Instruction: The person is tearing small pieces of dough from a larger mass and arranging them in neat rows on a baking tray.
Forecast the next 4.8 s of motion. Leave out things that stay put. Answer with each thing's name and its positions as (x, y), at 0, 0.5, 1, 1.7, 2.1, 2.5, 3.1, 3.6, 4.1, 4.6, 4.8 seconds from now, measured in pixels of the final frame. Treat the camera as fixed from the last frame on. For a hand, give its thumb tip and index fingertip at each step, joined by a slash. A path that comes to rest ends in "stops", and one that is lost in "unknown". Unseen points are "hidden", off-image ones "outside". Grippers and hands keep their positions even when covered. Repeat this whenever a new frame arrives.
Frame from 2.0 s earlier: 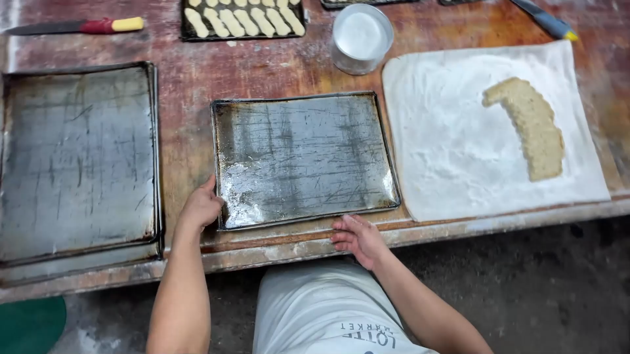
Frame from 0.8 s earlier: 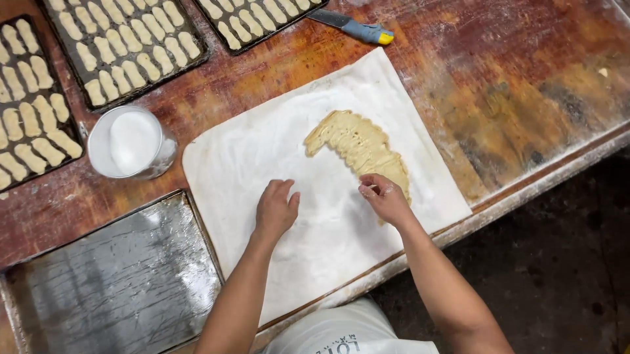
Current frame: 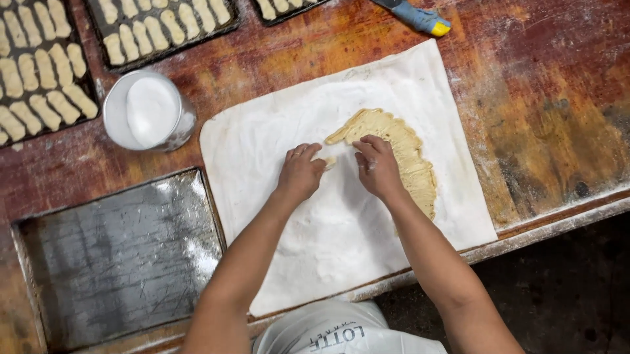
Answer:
small dough strip: (327, 162) (226, 252) (214, 289) (214, 295) (210, 304) (206, 313) (212, 302) stops
small dough strip: hidden hidden hidden hidden hidden hidden hidden (348, 131) (330, 140) (272, 240) (228, 258)
left hand: (322, 169)/(323, 168) (235, 254)/(230, 236) (211, 294)/(211, 279) (211, 295)/(212, 290) (211, 331)/(200, 297) (212, 333)/(205, 296) (318, 234)/(313, 220) (347, 147)/(349, 139) (327, 144)/(328, 150) (276, 246)/(274, 231) (229, 261)/(229, 248)
right hand: (359, 156)/(356, 146) (236, 258)/(236, 247) (225, 286)/(225, 274) (219, 291)/(221, 284) (226, 324)/(208, 289) (214, 333)/(216, 293) (347, 254)/(349, 235) (357, 156)/(354, 138) (361, 144)/(360, 137) (272, 244)/(268, 233) (229, 262)/(231, 254)

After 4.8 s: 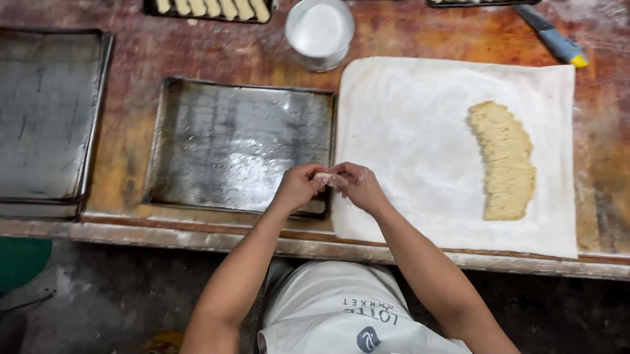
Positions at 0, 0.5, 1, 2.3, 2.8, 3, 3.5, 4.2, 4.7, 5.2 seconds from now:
small dough strip: (326, 177) (312, 188) hidden (302, 193) stops
small dough strip: hidden hidden hidden hidden (455, 217) (415, 202) (311, 179) (305, 191) (305, 184) (305, 177)
left hand: (324, 181)/(327, 170) (302, 190)/(306, 183) (311, 213)/(308, 185) (486, 228)/(486, 220) (457, 223)/(454, 218) (414, 211)/(415, 200) (303, 177)/(308, 171) (311, 204)/(306, 173) (331, 186)/(330, 171) (483, 228)/(479, 224)
right hand: (331, 177)/(332, 173) (313, 192)/(314, 182) (308, 219)/(307, 185) (509, 232)/(509, 222) (514, 220)/(508, 209) (429, 205)/(429, 184) (314, 177)/(315, 176) (307, 205)/(309, 175) (350, 199)/(355, 175) (532, 244)/(530, 241)

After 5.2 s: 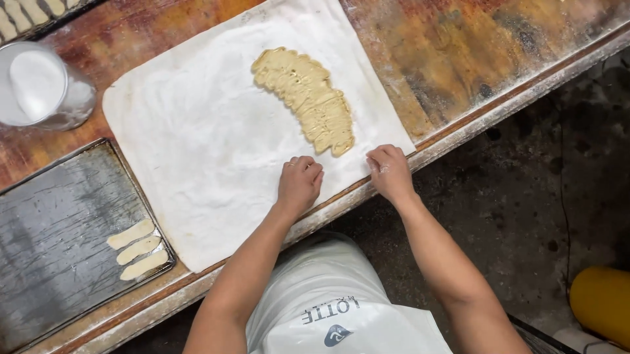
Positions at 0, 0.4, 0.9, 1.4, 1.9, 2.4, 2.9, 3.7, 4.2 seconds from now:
small dough strip: hidden hidden hidden hidden (342, 159) (250, 161) (129, 213) (134, 213) (122, 235)
left hand: (322, 173)/(318, 172) (313, 167)/(310, 167) (310, 180)/(307, 180) (329, 151)/(331, 143) (326, 145)/(331, 139) (224, 169)/(228, 161) (112, 225)/(107, 214) (121, 220)/(120, 217) (115, 243)/(106, 218)
right hand: (370, 161)/(369, 158) (343, 165)/(342, 166) (382, 213)/(382, 201) (348, 156)/(341, 149) (348, 163)/(347, 162) (253, 156)/(249, 150) (139, 204)/(138, 194) (143, 212)/(148, 207) (135, 244)/(126, 212)

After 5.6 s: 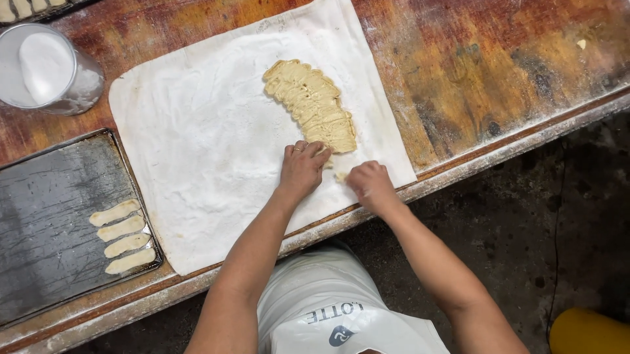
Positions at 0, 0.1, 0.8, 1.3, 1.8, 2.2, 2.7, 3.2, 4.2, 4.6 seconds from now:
small dough strip: (342, 177) (339, 176) (119, 194) (122, 192) (105, 197) stops
small dough strip: hidden hidden hidden hidden hidden hidden (320, 185) (183, 180) (111, 181) (107, 181)
left hand: (321, 162)/(331, 153) (308, 164)/(316, 154) (92, 200)/(92, 191) (108, 197)/(110, 192) (104, 217)/(100, 193) (263, 180)/(263, 174) (320, 191)/(317, 190) (192, 186)/(193, 174) (101, 187)/(101, 178) (94, 201)/(89, 174)
right hand: (353, 184)/(349, 186) (344, 180)/(343, 180) (125, 182)/(121, 175) (128, 191)/(133, 190) (113, 223)/(115, 188) (291, 165)/(289, 151) (336, 158)/(332, 152) (185, 183)/(178, 169) (113, 180)/(117, 179) (99, 205)/(90, 178)

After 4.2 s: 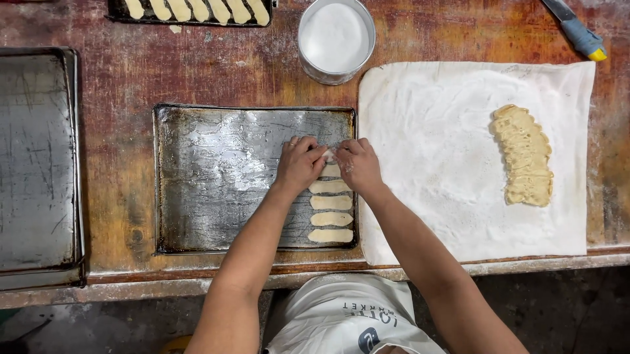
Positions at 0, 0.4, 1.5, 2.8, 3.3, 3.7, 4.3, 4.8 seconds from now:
small dough strip: hidden hidden hidden (405, 192) (431, 194) (410, 187) (334, 137) (332, 136)
left hand: (324, 158)/(325, 150) (340, 175)/(332, 146) (509, 207)/(510, 199) (405, 185)/(399, 177) (427, 195)/(431, 193) (405, 195)/(410, 175) (324, 137)/(325, 127) (323, 138)/(323, 133)
right hand: (337, 157)/(338, 156) (331, 177)/(329, 149) (535, 202)/(534, 194) (417, 200)/(416, 194) (459, 204)/(459, 194) (416, 191)/(410, 173) (346, 136)/(348, 132) (341, 138)/(344, 138)

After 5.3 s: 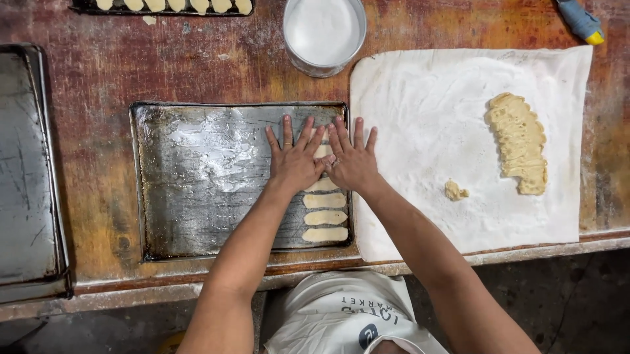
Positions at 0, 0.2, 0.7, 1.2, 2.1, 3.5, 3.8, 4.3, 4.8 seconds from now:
small dough strip: (455, 191) (455, 191) (452, 189) (395, 169) (325, 119) stops
left hand: (331, 158)/(322, 128) (325, 156)/(316, 122) (446, 197)/(449, 192) (390, 170)/(392, 158) (318, 124)/(319, 113) (325, 140)/(314, 111) (326, 135)/(316, 107) (510, 185)/(513, 179) (518, 177)/(516, 178)
right hand: (327, 162)/(331, 128) (333, 181)/(345, 140) (466, 199)/(463, 193) (400, 173)/(397, 163) (329, 124)/(332, 117) (319, 149)/(321, 116) (372, 185)/(373, 176) (534, 202)/(533, 202) (551, 194)/(549, 188)

